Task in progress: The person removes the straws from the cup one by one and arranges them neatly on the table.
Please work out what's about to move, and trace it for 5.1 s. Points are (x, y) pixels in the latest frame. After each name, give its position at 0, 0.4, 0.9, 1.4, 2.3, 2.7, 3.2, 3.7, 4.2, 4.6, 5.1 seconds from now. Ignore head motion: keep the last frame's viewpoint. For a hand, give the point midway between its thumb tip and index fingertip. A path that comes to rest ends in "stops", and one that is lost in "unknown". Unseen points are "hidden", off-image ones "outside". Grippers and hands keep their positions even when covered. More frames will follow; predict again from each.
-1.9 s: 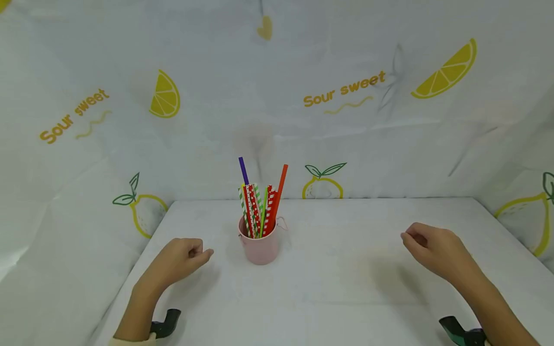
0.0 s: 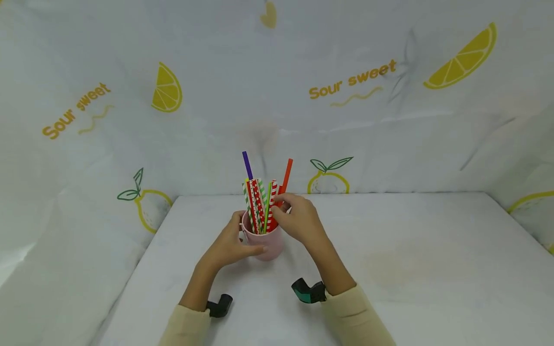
red and white striped straw: (272, 206) (272, 206) (263, 207) (252, 211) (265, 194) (268, 188) (301, 170) (318, 175) (315, 194) (312, 203) (312, 213)
right hand: (279, 205) (276, 205) (269, 211) (257, 222) (268, 198) (269, 192) (306, 168) (325, 170) (321, 189) (317, 200) (319, 212)

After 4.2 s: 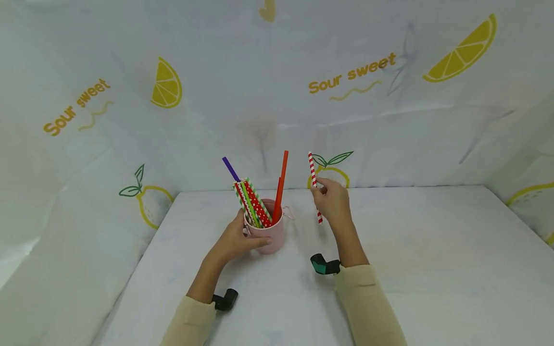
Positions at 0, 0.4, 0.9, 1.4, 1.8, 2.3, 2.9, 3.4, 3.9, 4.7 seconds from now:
red and white striped straw: (315, 188) (312, 197) (313, 207) (312, 212) stops
right hand: (321, 183) (317, 195) (319, 206) (318, 210) (318, 210) (321, 202) (314, 193) (285, 191) (256, 202) (255, 212)

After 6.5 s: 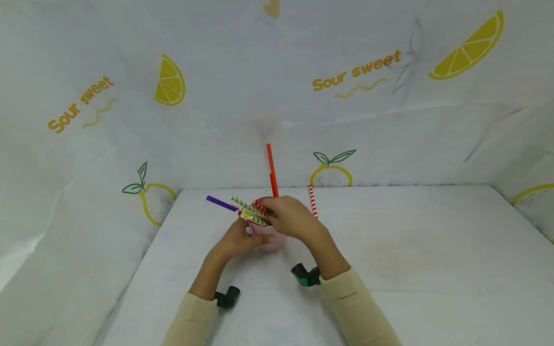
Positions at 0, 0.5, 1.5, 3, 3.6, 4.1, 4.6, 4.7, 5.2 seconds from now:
red straw with white dots: (262, 209) (267, 195) (279, 180) (323, 184) (329, 196) (331, 205) (331, 209) stops
right hand: (267, 217) (271, 204) (279, 183) (327, 178) (333, 190) (335, 199) (336, 205) stops

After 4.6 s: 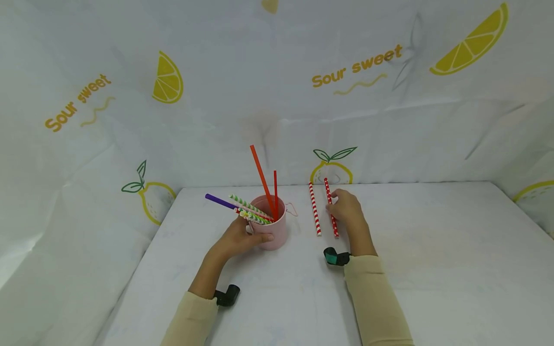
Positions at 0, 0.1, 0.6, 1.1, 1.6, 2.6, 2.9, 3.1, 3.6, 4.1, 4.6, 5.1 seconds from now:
right hand: (337, 203) (337, 203) (338, 204) (339, 204) (340, 201) (303, 183) (271, 198) (262, 208) (259, 207) (259, 212) (260, 216) (261, 204)

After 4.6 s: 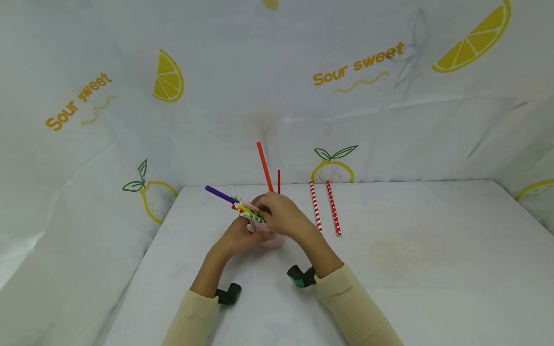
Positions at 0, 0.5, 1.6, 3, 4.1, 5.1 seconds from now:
pale pink patterned straw: (255, 208) (256, 194) (268, 163) (355, 148) (361, 182) (353, 201)
right hand: (261, 215) (261, 203) (276, 172) (364, 154) (368, 183) (361, 203)

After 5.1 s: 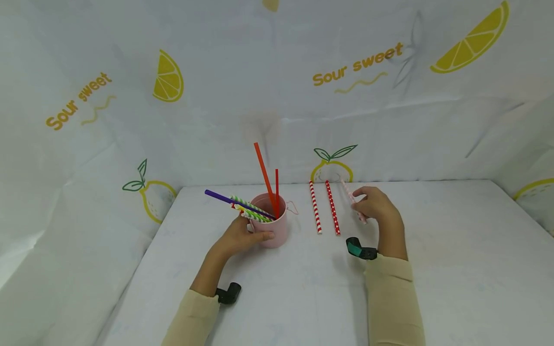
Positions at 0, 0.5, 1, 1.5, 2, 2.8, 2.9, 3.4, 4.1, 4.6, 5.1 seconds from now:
green and white striped straw: (248, 206) (248, 206) (248, 206) (248, 206) (248, 206) (248, 206) (248, 206) (258, 189) (259, 189) (260, 187) (264, 184)
right hand: (360, 203) (360, 207) (358, 208) (359, 206) (348, 195) (301, 180) (284, 186) (254, 204) (259, 196) (260, 196) (264, 185)

